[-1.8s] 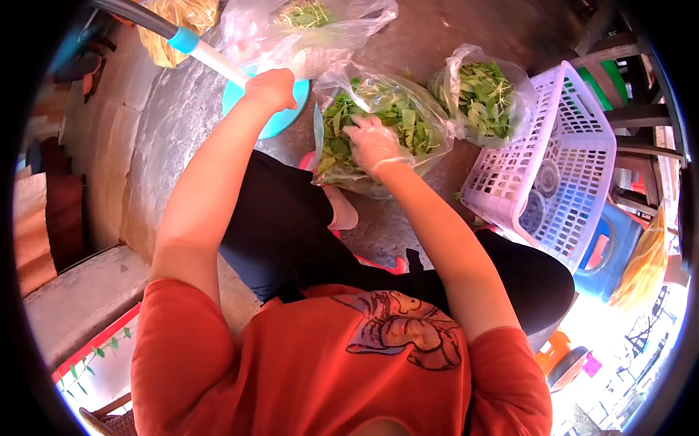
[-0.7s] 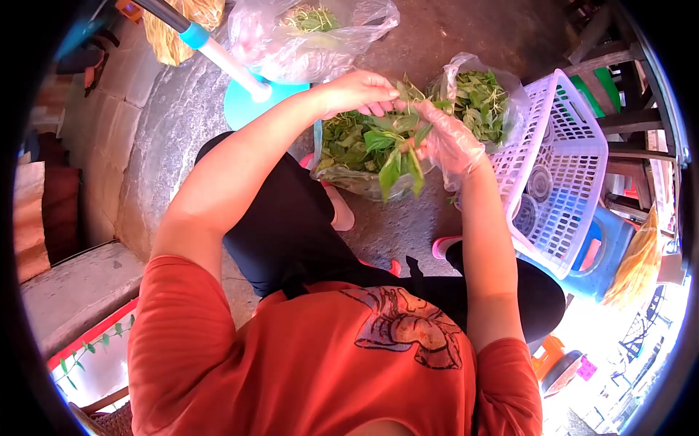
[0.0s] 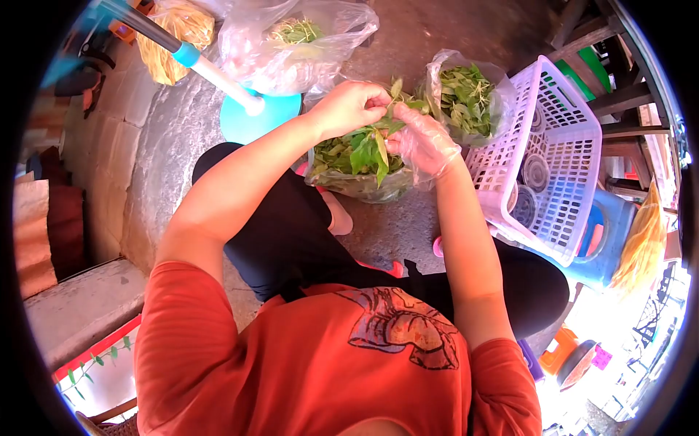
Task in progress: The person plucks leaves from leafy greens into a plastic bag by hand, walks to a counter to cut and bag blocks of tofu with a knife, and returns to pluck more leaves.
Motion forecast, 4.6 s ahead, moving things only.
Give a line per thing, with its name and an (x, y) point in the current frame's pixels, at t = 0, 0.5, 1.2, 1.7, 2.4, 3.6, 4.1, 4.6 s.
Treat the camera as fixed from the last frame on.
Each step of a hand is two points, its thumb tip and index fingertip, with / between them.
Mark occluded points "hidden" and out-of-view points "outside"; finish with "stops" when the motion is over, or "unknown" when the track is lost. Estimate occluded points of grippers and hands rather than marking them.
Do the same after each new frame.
small green sprig: hidden (386, 86) (381, 118) (381, 104) hidden hidden hidden hidden
thin green sprig: hidden hidden hidden hidden hidden (383, 106) (388, 102) (394, 99)
left hand: (384, 110)/(385, 105) (365, 87)/(365, 86) (384, 103)/(377, 106) (388, 87)/(381, 92) (351, 80)/(355, 80) (387, 93)/(389, 100) (387, 94)/(386, 98) (394, 89)/(389, 96)
right hand: (400, 107)/(385, 108) (389, 157)/(385, 136) (393, 112)/(391, 108) (388, 104)/(383, 109) (382, 133)/(384, 131) (394, 107)/(393, 89) (396, 100)/(397, 94) (392, 98)/(395, 95)

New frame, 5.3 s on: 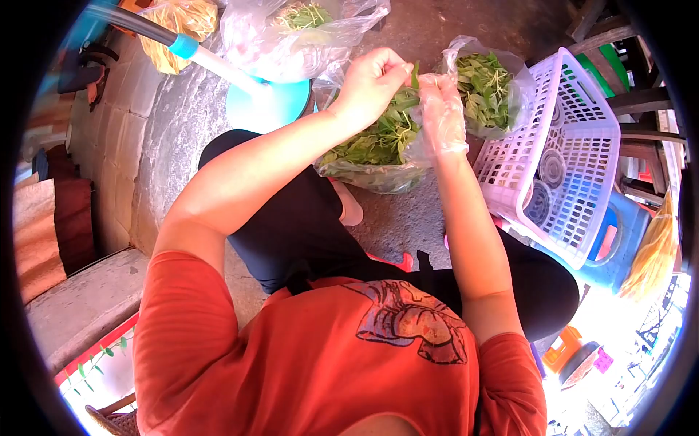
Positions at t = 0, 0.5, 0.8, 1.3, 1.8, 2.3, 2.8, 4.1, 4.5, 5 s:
leafy sprig with long leaves: hidden hidden hidden (397, 118) (385, 121) (427, 103) hidden hidden hidden hidden
leafy sprig with a broad leaf: hidden hidden hidden hidden hidden hidden hidden (399, 78) (411, 71) (506, 55)
left hand: (412, 66)/(407, 73) (384, 65)/(389, 65) (382, 80)/(388, 85) (402, 92)/(394, 95) (394, 85)/(394, 91) (392, 71)/(391, 81) (387, 86)/(386, 86) (390, 77)/(387, 82) (396, 76)/(397, 78) outside
right hand: (420, 79)/(415, 83) (414, 126)/(418, 129) (410, 133)/(411, 129) (414, 95)/(415, 88) (395, 91)/(398, 83) (443, 99)/(441, 89) (410, 140)/(403, 131) (403, 101)/(402, 90) (411, 86)/(399, 82) (501, 66)/(494, 64)

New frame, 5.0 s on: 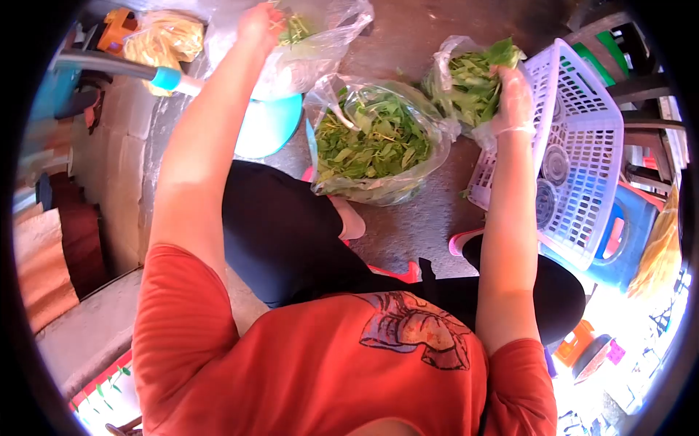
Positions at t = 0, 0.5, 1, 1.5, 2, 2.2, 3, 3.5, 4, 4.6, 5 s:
leafy green sprig: hidden hidden hidden (382, 140) (383, 128) (387, 114) (403, 115) (391, 114) (387, 130) (474, 71) hidden
left hand: (261, 7)/(263, 9) (301, 10)/(294, 7) (384, 141)/(384, 127) (373, 129)/(374, 123) (379, 119)/(383, 112) (370, 107)/(377, 101) (386, 117)/(388, 115) (390, 119)/(379, 125) (386, 100)/(384, 105) (355, 62)/(360, 64) (310, 38)/(315, 38)
right hand: (494, 69)/(488, 67) (495, 82)/(494, 68) (460, 64)/(459, 57) (426, 118)/(422, 123) (395, 110)/(386, 112) (399, 114)/(400, 107) (419, 110)/(416, 100) (403, 108)/(411, 105) (391, 118)/(392, 127) (486, 62)/(483, 57) (516, 60)/(521, 52)

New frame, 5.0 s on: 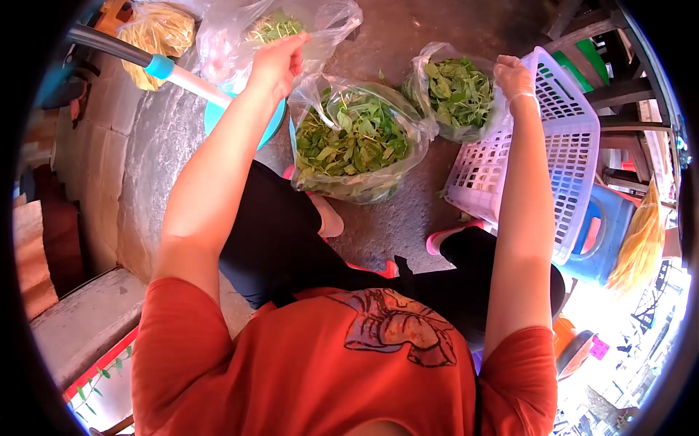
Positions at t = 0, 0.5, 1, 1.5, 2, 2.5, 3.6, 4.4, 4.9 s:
left hand: (302, 37)/(306, 37) (323, 41)/(321, 32) (357, 119)/(357, 113) (357, 113)/(356, 107) (369, 107)/(365, 105) (374, 86)/(372, 88) (273, 3)/(272, 3) (402, 63)/(410, 60) (346, 153)/(353, 143)
right hand: (495, 65)/(500, 58) (385, 147)/(387, 145) (385, 132)/(384, 125) (394, 113)/(387, 97) (382, 105)/(386, 104) (355, 113)/(359, 113) (490, 81)/(496, 76) (466, 110)/(467, 107) (490, 81)/(499, 72)

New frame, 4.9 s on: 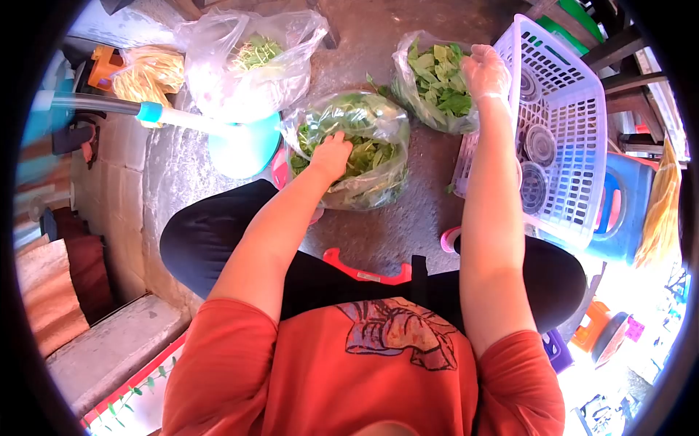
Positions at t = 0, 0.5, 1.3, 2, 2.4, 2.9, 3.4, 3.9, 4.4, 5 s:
large clear plastic bag of leafy greens: (353, 150) (342, 147) stops
leafy sprig with long pale stem: hidden hidden hidden (350, 118) (337, 119) (319, 123) (315, 137) (314, 131) (318, 132) (329, 123)
left hand: (341, 162)/(348, 150) (325, 96)/(345, 67) (337, 106)/(349, 100) (332, 138)/(332, 125) (331, 146)/(325, 142) (315, 132)/(308, 143) (316, 132)/(310, 149) (317, 99)/(314, 116) (313, 84)/(319, 97) (296, 75)/(303, 80)
right hand: (467, 60)/(475, 49) (357, 155)/(349, 145) (350, 134)/(353, 127) (351, 113)/(367, 119) (352, 100)/(352, 113) (357, 114)/(361, 117) (339, 116)/(334, 109) (320, 108)/(314, 108) (328, 96)/(317, 107) (347, 97)/(345, 101)

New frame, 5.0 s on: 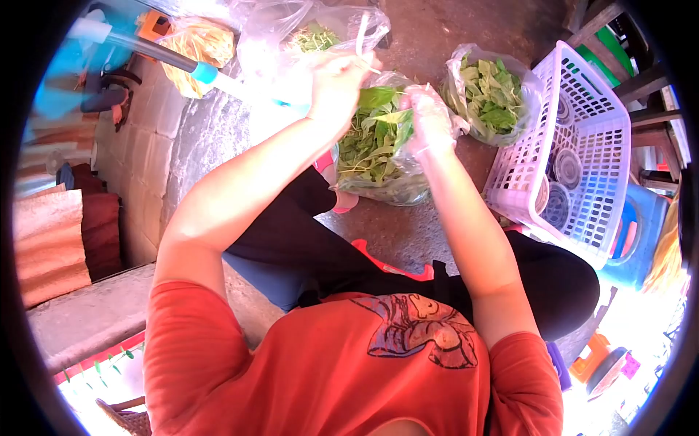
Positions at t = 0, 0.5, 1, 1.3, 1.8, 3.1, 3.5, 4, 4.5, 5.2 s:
large clear plastic bag of leafy greens: (383, 145) (383, 145) (383, 145) (383, 145) (383, 145) (383, 145) (383, 145) (396, 142) (400, 138) (403, 139)
leafy sprig with long pale stem: (390, 111) (410, 100) hidden hidden hidden hidden hidden hidden hidden hidden
leafy green sprig: hidden (369, 163) (395, 138) (389, 129) (396, 112) hidden hidden hidden hidden hidden
left hand: (370, 60)/(375, 66) (346, 163)/(348, 160) (368, 137)/(365, 136) (376, 120)/(374, 120) (371, 96)/(371, 102) (307, 12)/(304, 16) (386, 138)/(394, 138) (395, 106)/(383, 87) (406, 129)/(402, 130) (393, 120)/(390, 114)
right hand: (410, 91)/(407, 94) (429, 93)/(428, 97) (414, 102)/(410, 97) (392, 117)/(388, 107) (417, 85)/(410, 95) (486, 68)/(482, 71) (401, 148)/(401, 149) (427, 115)/(428, 104) (431, 97)/(428, 99) (426, 97)/(424, 105)

